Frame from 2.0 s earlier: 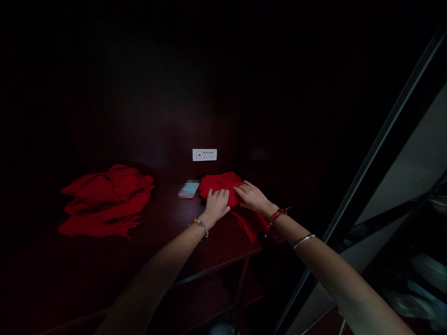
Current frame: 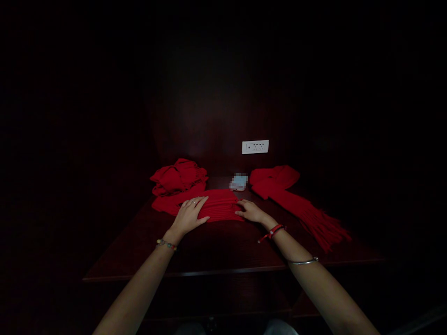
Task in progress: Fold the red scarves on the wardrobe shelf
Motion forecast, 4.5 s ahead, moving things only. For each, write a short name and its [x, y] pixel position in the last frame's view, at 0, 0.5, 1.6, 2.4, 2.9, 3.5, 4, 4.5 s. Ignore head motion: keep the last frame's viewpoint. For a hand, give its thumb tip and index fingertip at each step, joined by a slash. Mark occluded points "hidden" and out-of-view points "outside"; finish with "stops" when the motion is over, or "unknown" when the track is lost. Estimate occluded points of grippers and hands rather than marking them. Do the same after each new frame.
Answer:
red fringed scarf: [213, 205] [212, 205] [213, 217] [228, 215] [229, 216] [230, 216] [230, 214] [226, 213]
left hand: [208, 217]/[207, 198] [202, 212]/[202, 196] [198, 220]/[203, 205] [231, 219]/[230, 210] unknown
right hand: [236, 213]/[233, 204] [242, 211]/[235, 211] [242, 215]/[238, 204] [252, 214]/[253, 201] [256, 213]/[254, 204] [259, 214]/[253, 206] [260, 211]/[260, 206] [281, 198]/[279, 193]

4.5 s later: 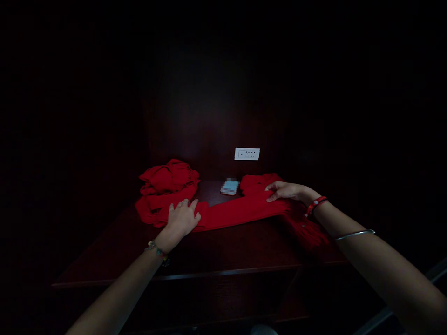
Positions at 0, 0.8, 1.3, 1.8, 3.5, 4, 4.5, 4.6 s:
red fringed scarf: [218, 215] [217, 210] [213, 215] [172, 230] [208, 217] [210, 217] [228, 217] [230, 215]
left hand: [199, 213]/[196, 200] [213, 213]/[211, 200] [208, 226]/[209, 209] [140, 221]/[148, 217] [181, 226]/[184, 217] [179, 226]/[184, 215] [182, 224]/[186, 214] [202, 220]/[205, 211]
right hand: [270, 202]/[268, 198] [233, 203]/[231, 202] [235, 201]/[228, 196] [201, 220]/[182, 214] [275, 205]/[272, 195] unknown

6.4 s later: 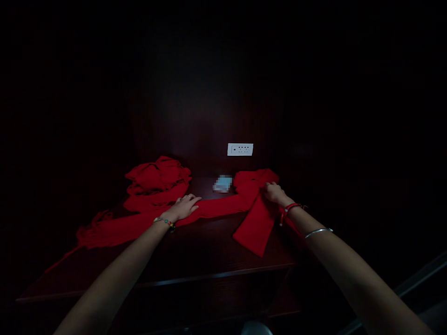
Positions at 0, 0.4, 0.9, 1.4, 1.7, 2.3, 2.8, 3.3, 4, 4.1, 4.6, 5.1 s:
red fringed scarf: [230, 207] [219, 209] [214, 212] [213, 211] [214, 212] [217, 210] [216, 205] [227, 203] [222, 206] [224, 207] [226, 211] [228, 206]
left hand: [199, 206]/[200, 199] [178, 229]/[186, 218] [155, 230]/[170, 222] [160, 220]/[159, 210] [163, 218]/[159, 213] [170, 221]/[172, 218] [146, 204]/[142, 202] [199, 217]/[202, 207] [204, 209]/[206, 215] [209, 214]/[209, 220] [196, 238]/[197, 233] [216, 240]/[222, 213]
right hand: [264, 192]/[263, 187] [225, 219]/[218, 216] unknown

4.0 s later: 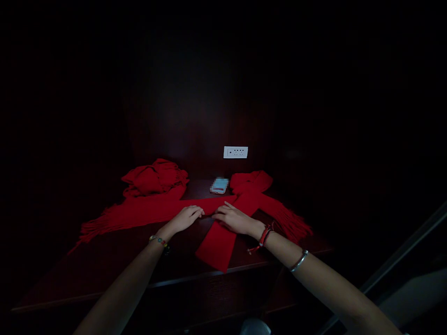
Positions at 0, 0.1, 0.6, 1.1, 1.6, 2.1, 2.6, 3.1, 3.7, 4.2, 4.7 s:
red fringed scarf: [220, 207] [222, 208] [224, 211] [226, 206] [222, 207] [228, 210] [233, 207] [234, 206] [234, 203] [236, 209] [226, 210]
left hand: [203, 210]/[205, 216] [208, 215]/[208, 221] [197, 237]/[197, 233] [216, 239]/[220, 213] [214, 249]/[223, 231] [228, 199]/[233, 200] [241, 193]/[241, 192] [241, 194]/[241, 192] [240, 188]/[241, 189] [237, 203]/[236, 197] [229, 226]/[229, 213]
right hand: [221, 221]/[211, 219] [231, 208]/[224, 204] [242, 199]/[243, 190] [243, 190]/[243, 181] [228, 209]/[227, 199] [236, 194]/[244, 189] [246, 190]/[247, 184] [246, 191]/[245, 188] [248, 194]/[245, 190] [247, 193]/[244, 185] [233, 201]/[234, 191]

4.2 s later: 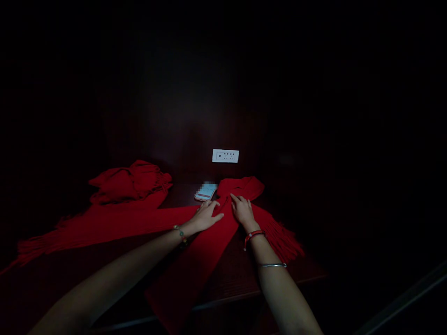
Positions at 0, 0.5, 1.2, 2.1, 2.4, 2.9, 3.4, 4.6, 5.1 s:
red fringed scarf: [220, 221] [208, 223] [206, 215] [202, 212] [196, 212] [193, 213] [205, 226] [207, 218] [204, 222]
left hand: [221, 215]/[221, 207] [208, 244]/[210, 226] [172, 213]/[175, 206] [141, 211]/[143, 207] [102, 227]/[101, 212] [90, 210]/[94, 206] [185, 227]/[189, 209] [176, 193]/[178, 190] [179, 218]/[186, 207]
right hand: [234, 203]/[231, 194] [217, 212]/[220, 200] [229, 201]/[231, 201] [214, 204]/[211, 196] [165, 233]/[162, 219] [144, 244]/[151, 223] [202, 205]/[199, 202] [183, 224]/[180, 210] [201, 229]/[194, 228]

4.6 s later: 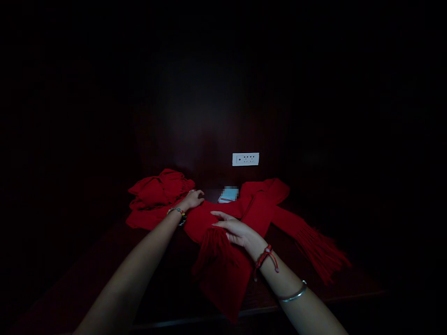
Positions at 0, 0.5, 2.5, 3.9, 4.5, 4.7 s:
red fringed scarf: [234, 221] [232, 226] [239, 229] [228, 224] stops
left hand: [201, 197]/[203, 194] [207, 221]/[211, 210] [219, 244]/[229, 233] [175, 224]/[181, 209] [195, 251]/[200, 243] [206, 232]/[207, 228]
right hand: [213, 227]/[208, 213] [230, 233]/[222, 231] [258, 230]/[256, 217] [258, 195]/[252, 195] [239, 236]/[226, 230] [244, 242]/[230, 240]

